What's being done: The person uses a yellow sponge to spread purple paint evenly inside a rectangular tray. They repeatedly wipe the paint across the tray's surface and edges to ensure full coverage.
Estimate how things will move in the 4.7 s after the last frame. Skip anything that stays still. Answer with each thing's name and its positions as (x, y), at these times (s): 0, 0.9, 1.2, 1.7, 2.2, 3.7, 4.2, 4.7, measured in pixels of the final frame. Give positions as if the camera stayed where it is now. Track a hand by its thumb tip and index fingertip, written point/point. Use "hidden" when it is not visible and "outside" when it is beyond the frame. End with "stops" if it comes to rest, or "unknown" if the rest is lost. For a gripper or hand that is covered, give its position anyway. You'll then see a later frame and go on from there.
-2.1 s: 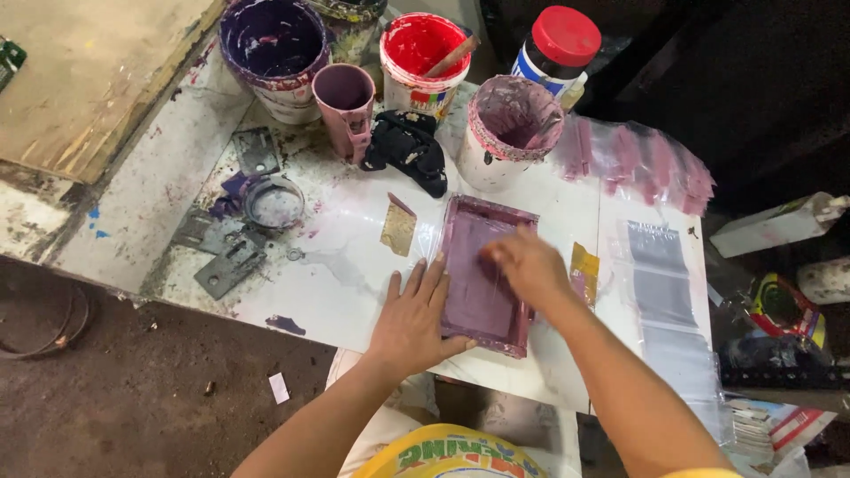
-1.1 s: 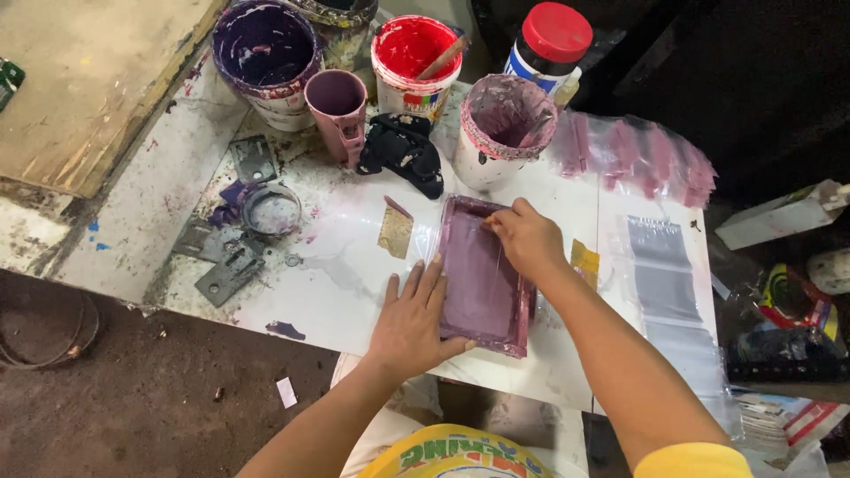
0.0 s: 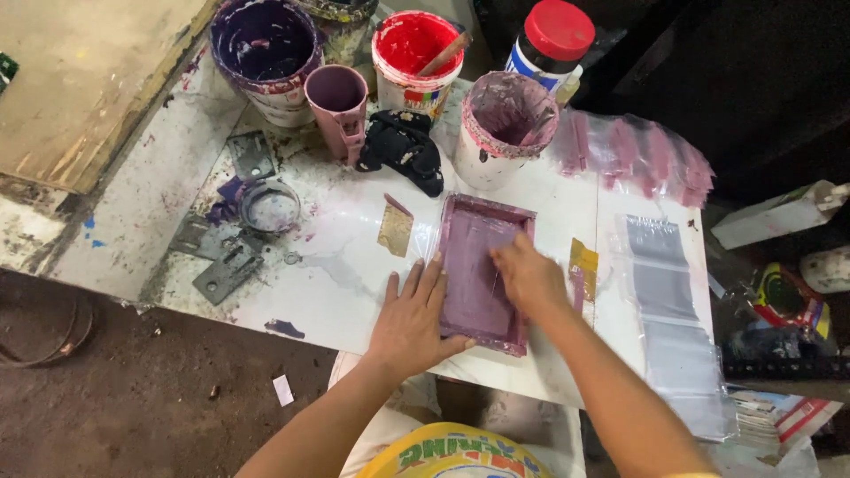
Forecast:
yellow sponge squeegee: (495, 255) (471, 296) (474, 306) (497, 266) (489, 234) (482, 308) (484, 241) (477, 303)
right hand: (496, 259)/(500, 259) (473, 302)/(472, 299) (482, 304)/(481, 304) (498, 272)/(499, 271) (495, 235)/(497, 233) (490, 311)/(488, 309) (486, 247)/(487, 243) (485, 303)/(482, 300)

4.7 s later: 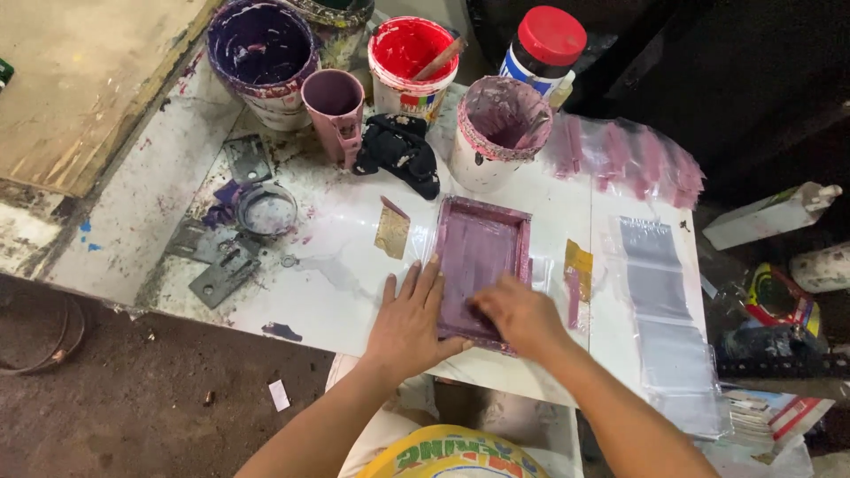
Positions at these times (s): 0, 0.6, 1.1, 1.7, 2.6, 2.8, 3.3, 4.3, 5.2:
yellow sponge squeegee: (473, 304) (478, 272) (482, 247) (472, 321) (474, 317) (486, 264) (477, 272) (476, 230) hidden
left hand: (471, 345)/(439, 280) (469, 342)/(439, 278) (470, 342)/(440, 279) (470, 342)/(439, 279) (469, 332)/(441, 279) (471, 331)/(441, 278) (465, 333)/(443, 268) (455, 330)/(449, 253) (451, 331)/(447, 257)
right hand: (480, 304)/(478, 301) (500, 265)/(502, 263) (486, 251)/(489, 251) (479, 327)/(473, 325) (477, 326)/(471, 320) (491, 270)/(495, 267) (488, 283)/(488, 284) (479, 232)/(482, 233) (495, 261)/(498, 265)

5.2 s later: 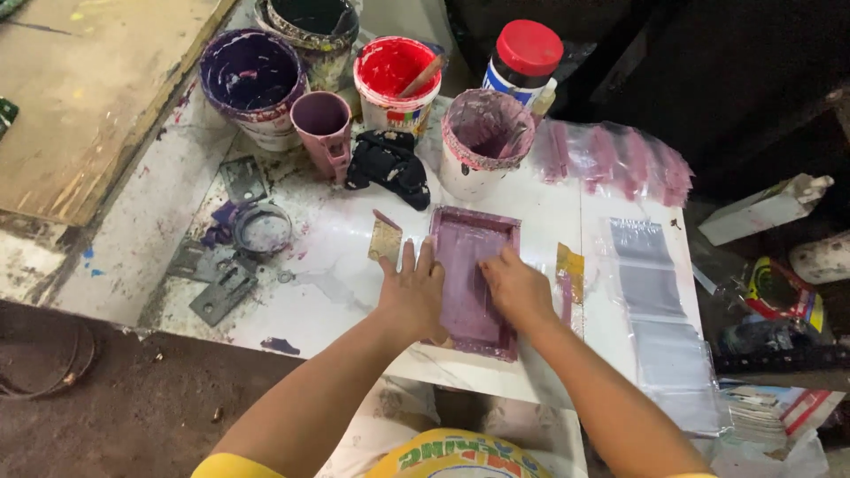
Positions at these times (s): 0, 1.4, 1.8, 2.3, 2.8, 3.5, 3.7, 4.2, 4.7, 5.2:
yellow sponge squeegee: hidden (471, 244) (456, 313) (483, 248) (478, 275) (471, 315) (469, 320) (467, 252) (464, 305) (465, 304)
left hand: (442, 340)/(437, 267) (442, 343)/(436, 269) (449, 346)/(436, 268) (448, 346)/(435, 268) (443, 339)/(435, 267) (449, 342)/(437, 266) (462, 340)/(435, 270) (462, 345)/(436, 268) (454, 349)/(435, 267) (446, 343)/(424, 282)
right hand: (485, 268)/(489, 272) (478, 249)/(479, 246) (465, 318)/(473, 321) (490, 251)/(493, 254) (466, 320)/(468, 317) (475, 324)/(474, 320) (474, 329)/(472, 324) (472, 257)/(475, 256) (470, 313)/(469, 311) (470, 311)/(472, 312)

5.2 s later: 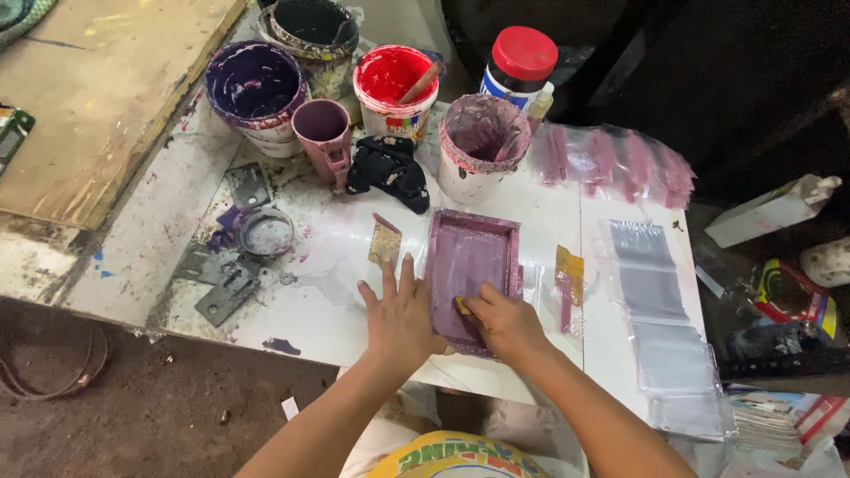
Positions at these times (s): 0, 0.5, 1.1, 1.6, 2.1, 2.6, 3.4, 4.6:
yellow sponge squeegee: (462, 305) (468, 274) (468, 327) (477, 240) (471, 283) (467, 279) (455, 245) (462, 315)
right hand: (467, 313)/(470, 313) (474, 276)/(472, 273) (475, 333)/(472, 330) (479, 246)/(482, 245) (477, 284)/(479, 285) (472, 284)/(471, 288) (459, 245)/(462, 250) (469, 319)/(468, 319)

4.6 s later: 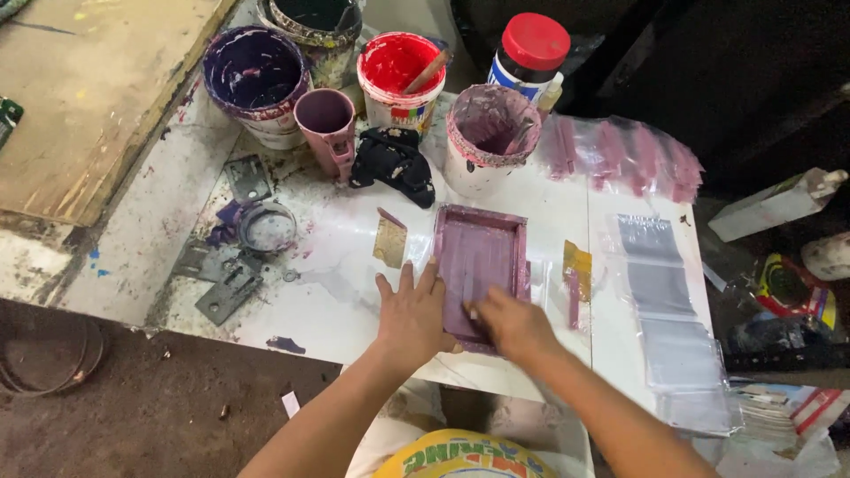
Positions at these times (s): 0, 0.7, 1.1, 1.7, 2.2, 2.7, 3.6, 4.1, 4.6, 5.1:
yellow sponge squeegee: (470, 311) (489, 271) (483, 265) (474, 260) (480, 263) (477, 240) (479, 226) (472, 334) (480, 224) (472, 324)
right hand: (477, 316)/(476, 315) (493, 277)/(493, 276) (489, 274)/(490, 269) (480, 264)/(479, 266) (486, 272)/(486, 269) (479, 245)/(483, 245) (483, 231)/(485, 233) (501, 351)/(475, 339) (486, 225)/(486, 225) (482, 329)/(482, 333)

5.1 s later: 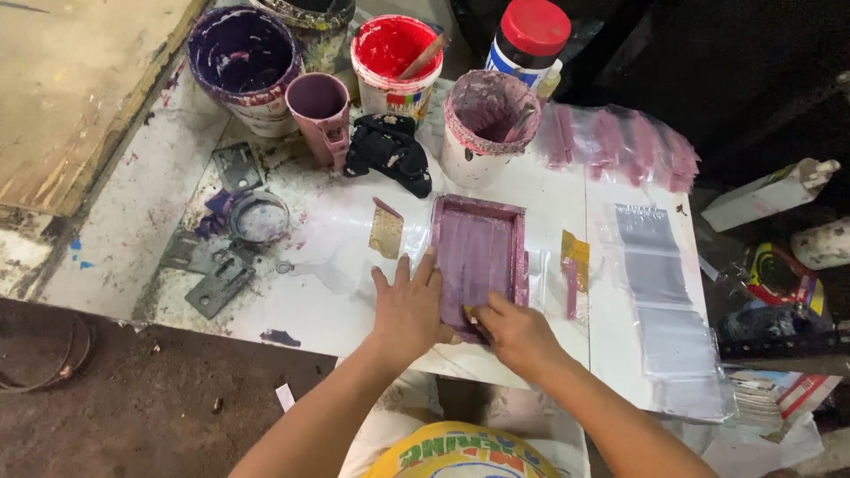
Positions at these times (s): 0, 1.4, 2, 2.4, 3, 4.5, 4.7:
purple rectangular tray (screen frame): (477, 271) (477, 271) (477, 271) (478, 271) (475, 270) (433, 271) (407, 264)
left hand: (454, 337)/(435, 273) (420, 283)/(407, 263) (448, 262)/(431, 265) (440, 262)/(431, 271) (436, 259)/(429, 268) (392, 264)/(386, 272) (363, 260)/(357, 271)
right hand: (482, 320)/(481, 324) (580, 330)/(596, 304) (581, 332)/(589, 312) (577, 330)/(587, 313) (575, 332)/(586, 313) (580, 330)/(588, 313) (582, 329)/(591, 312)

